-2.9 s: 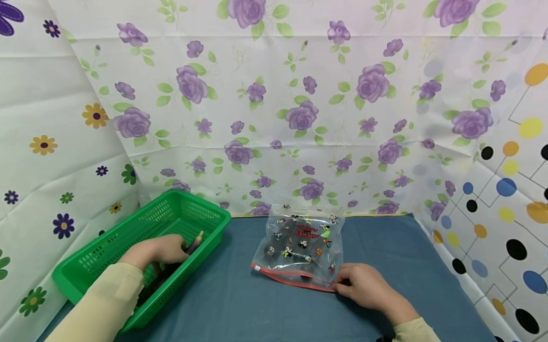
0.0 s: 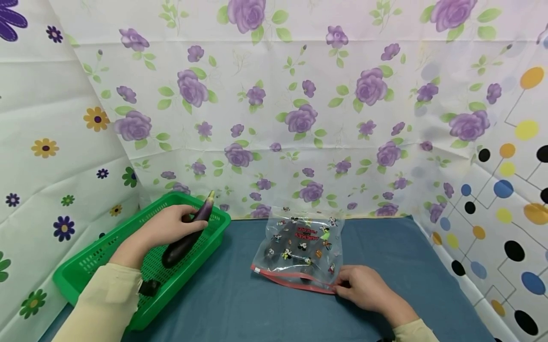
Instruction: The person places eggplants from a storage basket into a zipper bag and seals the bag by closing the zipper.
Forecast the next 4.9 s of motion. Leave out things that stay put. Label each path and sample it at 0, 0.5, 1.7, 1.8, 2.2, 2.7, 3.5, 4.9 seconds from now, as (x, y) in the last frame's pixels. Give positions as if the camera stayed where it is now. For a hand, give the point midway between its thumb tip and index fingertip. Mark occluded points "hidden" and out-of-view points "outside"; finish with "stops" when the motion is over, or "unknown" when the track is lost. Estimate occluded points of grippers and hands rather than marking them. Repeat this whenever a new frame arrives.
dark purple eggplant: (189, 235) (199, 234) (222, 234) (224, 235) (232, 239) (242, 249) (254, 263) (274, 283)
left hand: (205, 223) (213, 218) (234, 219) (236, 220) (244, 225) (253, 235) (266, 249) (283, 276)

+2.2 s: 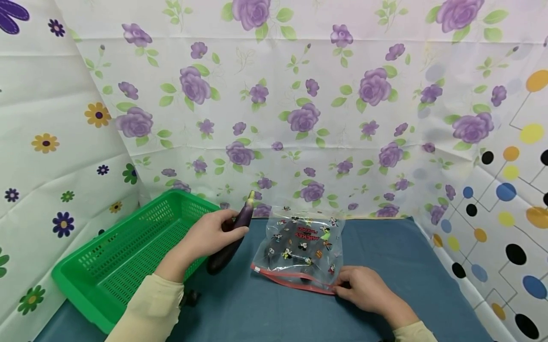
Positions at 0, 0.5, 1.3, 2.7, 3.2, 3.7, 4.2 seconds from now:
dark purple eggplant: (233, 238) (242, 248) (255, 262) (274, 282) (276, 287) (277, 293) (276, 298)
left hand: (245, 224) (254, 234) (267, 249) (283, 276) (289, 279) (293, 284) (290, 293)

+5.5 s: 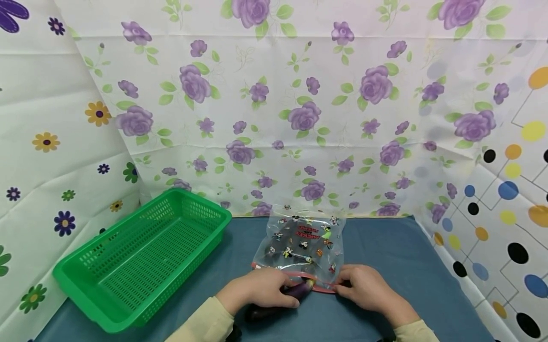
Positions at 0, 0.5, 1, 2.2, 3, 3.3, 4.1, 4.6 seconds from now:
dark purple eggplant: (281, 298) (289, 293) (299, 287) (300, 286) (303, 285) stops

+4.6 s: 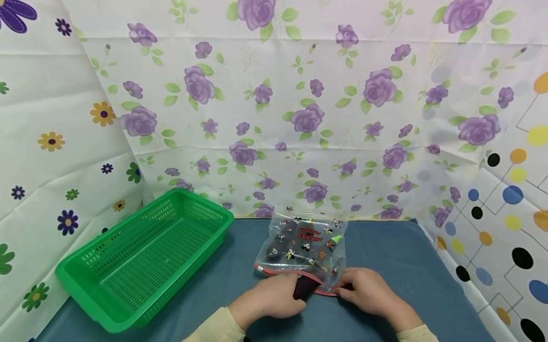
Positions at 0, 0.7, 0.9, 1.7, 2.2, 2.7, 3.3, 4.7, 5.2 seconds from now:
dark purple eggplant: (307, 284) (310, 282) (312, 279) (319, 268) (322, 263) (322, 260) (324, 257) stops
left hand: (297, 289) (294, 299) (295, 301) (304, 295) (302, 294) (303, 290) (300, 288) (306, 290) (308, 294)

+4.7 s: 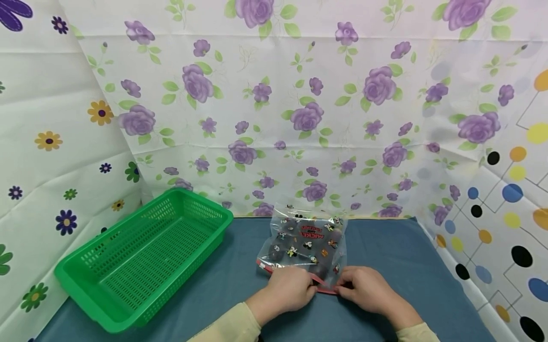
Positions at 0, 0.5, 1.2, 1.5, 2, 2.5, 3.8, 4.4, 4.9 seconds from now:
left hand: (306, 288) (308, 293) (279, 271) (255, 255) (254, 269) stops
right hand: (331, 287) (330, 287) (330, 288) (331, 287) (334, 286) (333, 284) (266, 279) (262, 274) (260, 270)

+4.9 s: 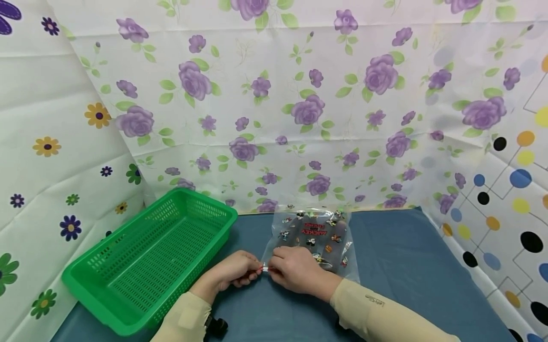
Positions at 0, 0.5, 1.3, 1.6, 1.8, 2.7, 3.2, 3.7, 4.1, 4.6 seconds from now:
right hand: (266, 266) (263, 267) (272, 270) (278, 269) (281, 270) (294, 272) (300, 273) (307, 274) (313, 275) (320, 277)

